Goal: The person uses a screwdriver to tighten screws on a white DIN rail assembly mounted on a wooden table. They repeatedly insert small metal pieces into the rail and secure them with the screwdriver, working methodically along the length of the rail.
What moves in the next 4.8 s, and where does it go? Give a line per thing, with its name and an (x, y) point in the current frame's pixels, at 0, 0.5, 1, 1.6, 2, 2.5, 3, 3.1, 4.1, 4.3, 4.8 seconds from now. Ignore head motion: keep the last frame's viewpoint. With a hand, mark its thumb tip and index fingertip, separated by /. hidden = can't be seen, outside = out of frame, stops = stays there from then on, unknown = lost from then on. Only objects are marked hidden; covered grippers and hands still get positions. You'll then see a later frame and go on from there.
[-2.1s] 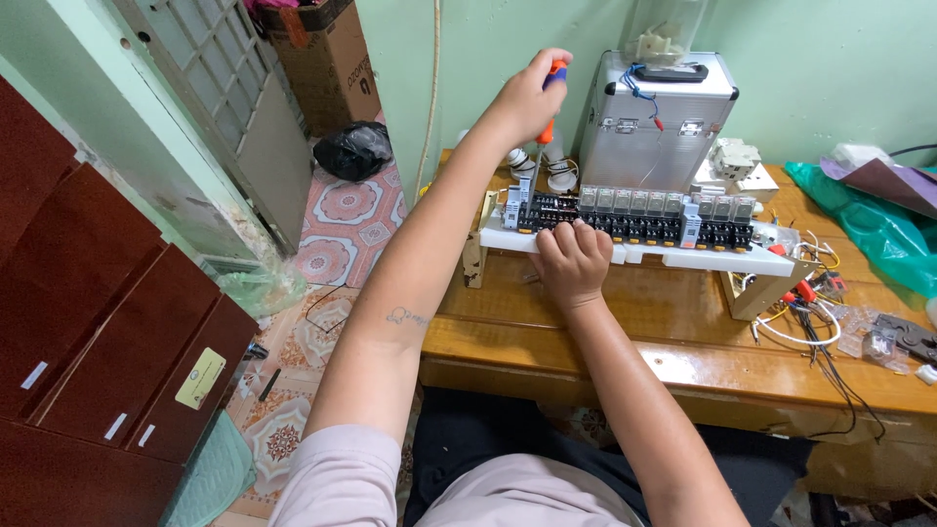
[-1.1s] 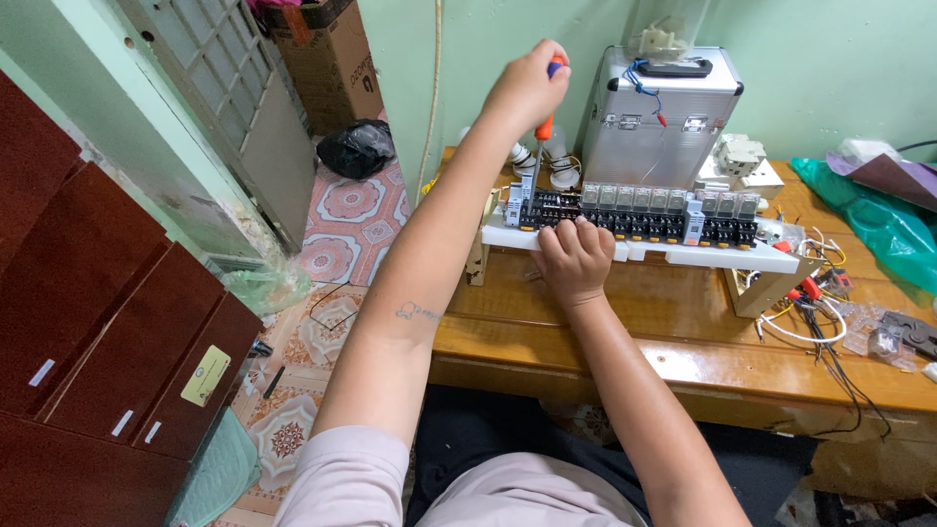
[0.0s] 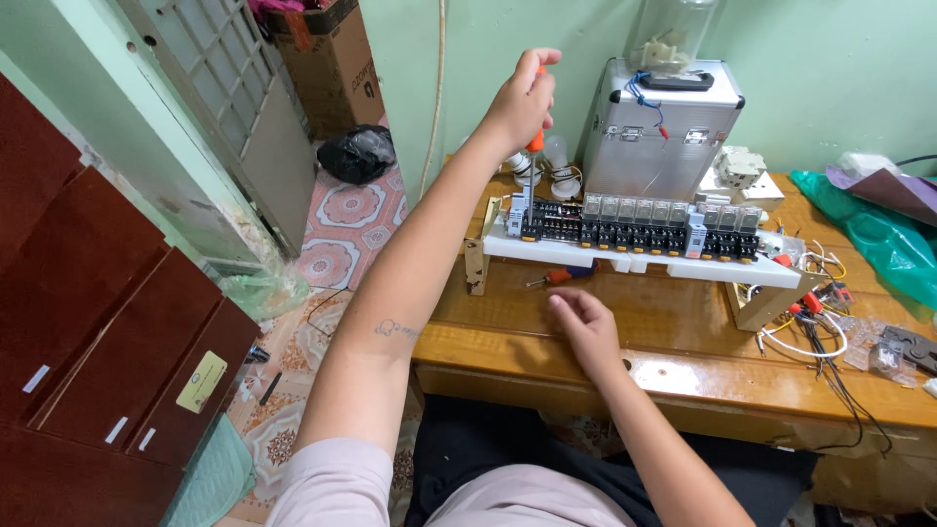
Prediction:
long blue and orange screwdriver: (536, 143) (541, 145) (534, 144) (537, 145) (542, 147) (528, 147) (575, 170) (567, 168) (555, 147) stops
left hand: (541, 78)/(558, 60) (548, 87)/(562, 71) (537, 80)/(545, 87) (551, 81)/(563, 47) (548, 84)/(572, 62) (532, 102)/(542, 59) (603, 135)/(585, 62) (604, 135)/(583, 71) (505, 218)/(516, 176) (511, 205)/(516, 170) (560, 152)/(552, 117)
right hand: (555, 303)/(548, 295) (548, 242)/(537, 247) (545, 245)/(549, 246) (546, 248)/(550, 249) (547, 246)/(539, 246) (519, 304)/(519, 305) (564, 243)/(586, 201) (553, 211)/(554, 195) (543, 160)/(551, 162) (541, 162)/(548, 165) (545, 158)/(543, 159)

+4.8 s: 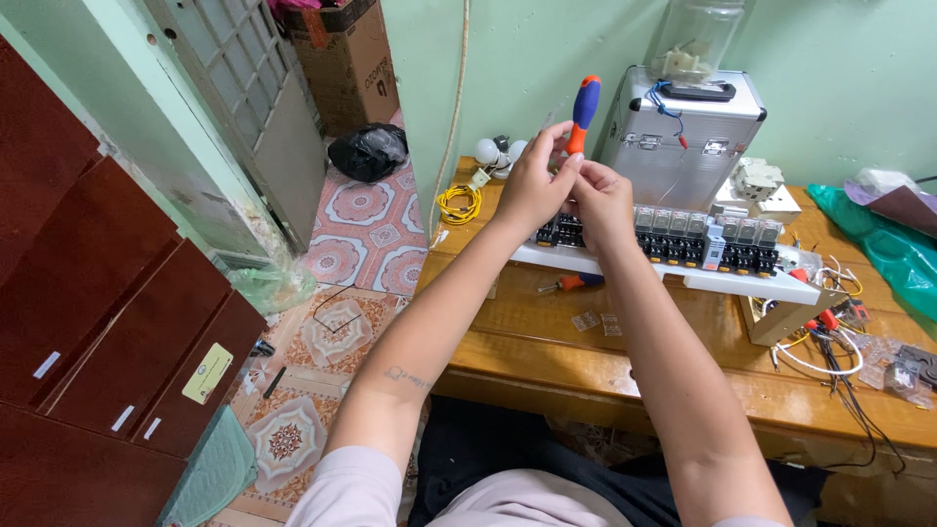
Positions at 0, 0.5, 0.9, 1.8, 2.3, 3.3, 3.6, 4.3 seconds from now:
left hand: (579, 157)/(572, 121) (581, 141)/(585, 126) (575, 131)/(576, 111) (586, 120)/(563, 67) (581, 109)/(583, 84) (572, 93)/(568, 96) (588, 100)/(547, 77) (585, 111)/(582, 75)
right hand: (563, 162)/(561, 163) (558, 168)/(556, 165) (560, 169)/(556, 165) (558, 176)/(551, 178) (558, 174)/(546, 180) (553, 180)/(539, 172) (539, 181)/(553, 169) (541, 185)/(545, 175)

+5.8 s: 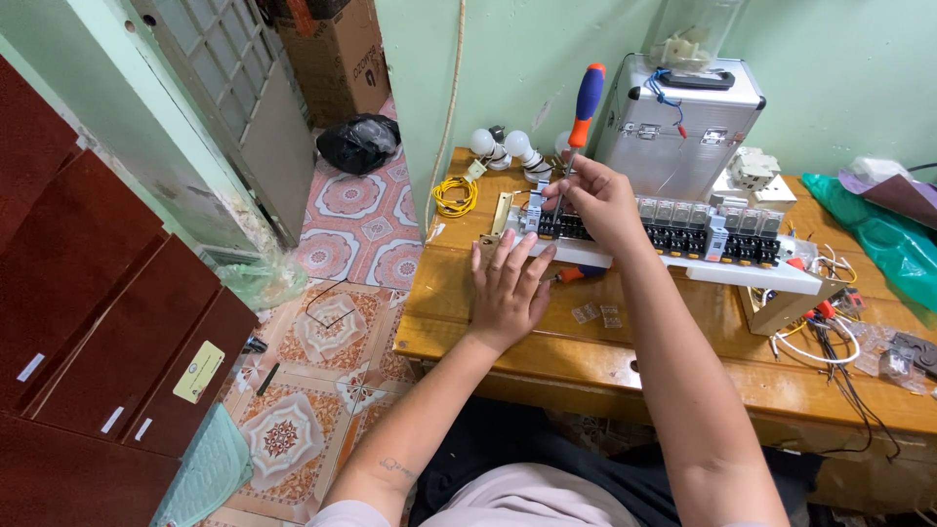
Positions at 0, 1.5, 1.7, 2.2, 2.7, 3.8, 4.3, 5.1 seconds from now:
left hand: (546, 281)/(555, 249) (542, 280)/(555, 249) (542, 280)/(556, 249) (541, 280)/(554, 249) (541, 279)/(555, 249) (547, 283)/(551, 248) (602, 69)/(621, 34) (578, 69)/(590, 59)
right hand: (561, 185)/(560, 153) (566, 175)/(566, 154) (570, 175)/(567, 151) (567, 179)/(573, 161) (568, 176)/(577, 161) (568, 179)/(572, 164) (565, 178)/(565, 166) (551, 256)/(597, 186)

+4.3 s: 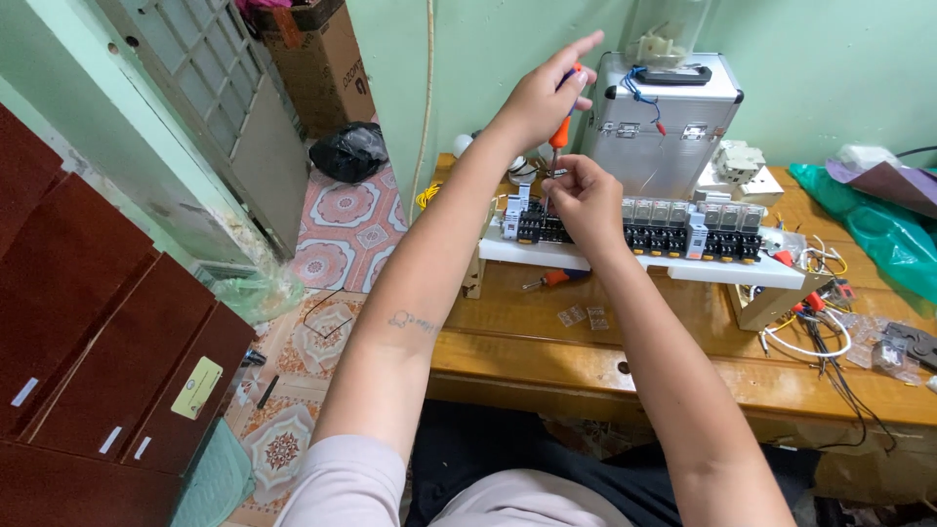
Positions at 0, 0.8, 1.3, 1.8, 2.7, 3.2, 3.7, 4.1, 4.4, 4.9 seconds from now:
left hand: (580, 72)/(599, 35) (558, 72)/(571, 61) (588, 78)/(568, 74) (576, 78)/(576, 75) (571, 77)/(563, 76) (580, 72)/(597, 62) (568, 73)/(573, 58) (569, 70)/(573, 70) (598, 89)/(574, 74) (571, 75)/(578, 64)
right hand: (550, 183)/(549, 170) (539, 262)/(581, 190) (536, 264)/(563, 210) (537, 262)/(560, 215) (571, 257)/(568, 215) (565, 259)/(568, 215) (564, 257)/(565, 213) (569, 256)/(566, 215) stops

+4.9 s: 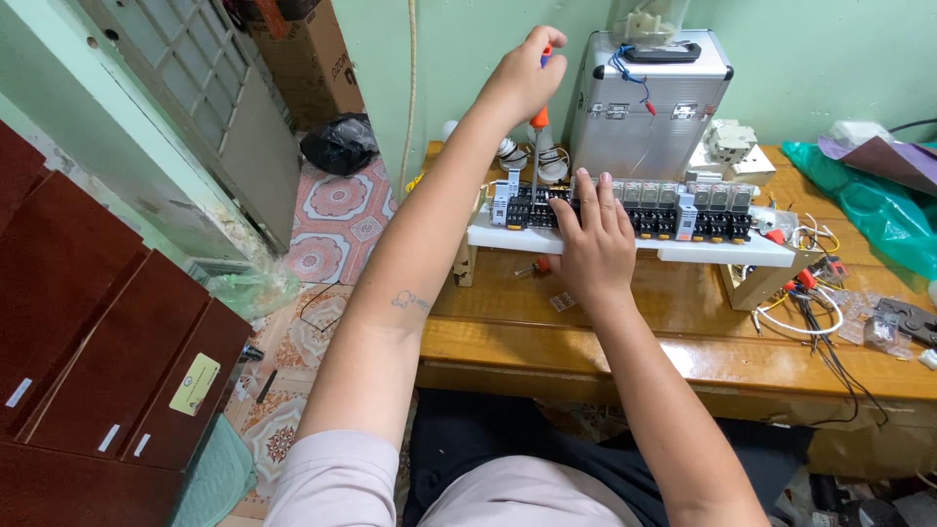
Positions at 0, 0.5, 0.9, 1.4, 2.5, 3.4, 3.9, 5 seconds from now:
left hand: (554, 60)/(562, 48) (555, 69)/(567, 44) (549, 69)/(565, 47) (580, 58)/(558, 21) (576, 70)/(563, 33) (544, 58)/(554, 48) (548, 64)/(531, 57) (576, 64)/(548, 53)

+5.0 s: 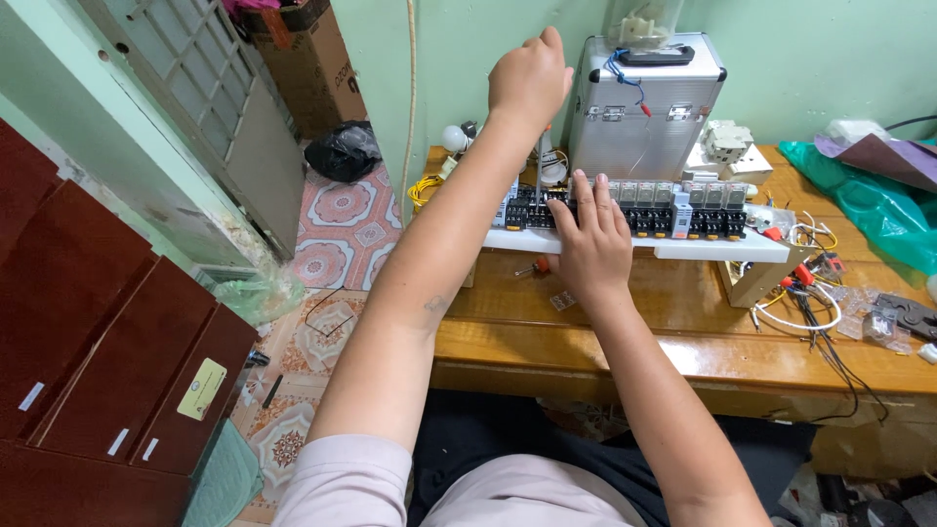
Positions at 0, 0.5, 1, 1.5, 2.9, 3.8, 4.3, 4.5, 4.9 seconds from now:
left hand: (570, 68)/(542, 57) (566, 60)/(545, 38) (566, 67)/(574, 44) (571, 41)/(558, 46) (539, 66)/(545, 55) (554, 70)/(547, 39) (556, 73)/(561, 32) (550, 70)/(538, 60) (559, 72)/(562, 55)

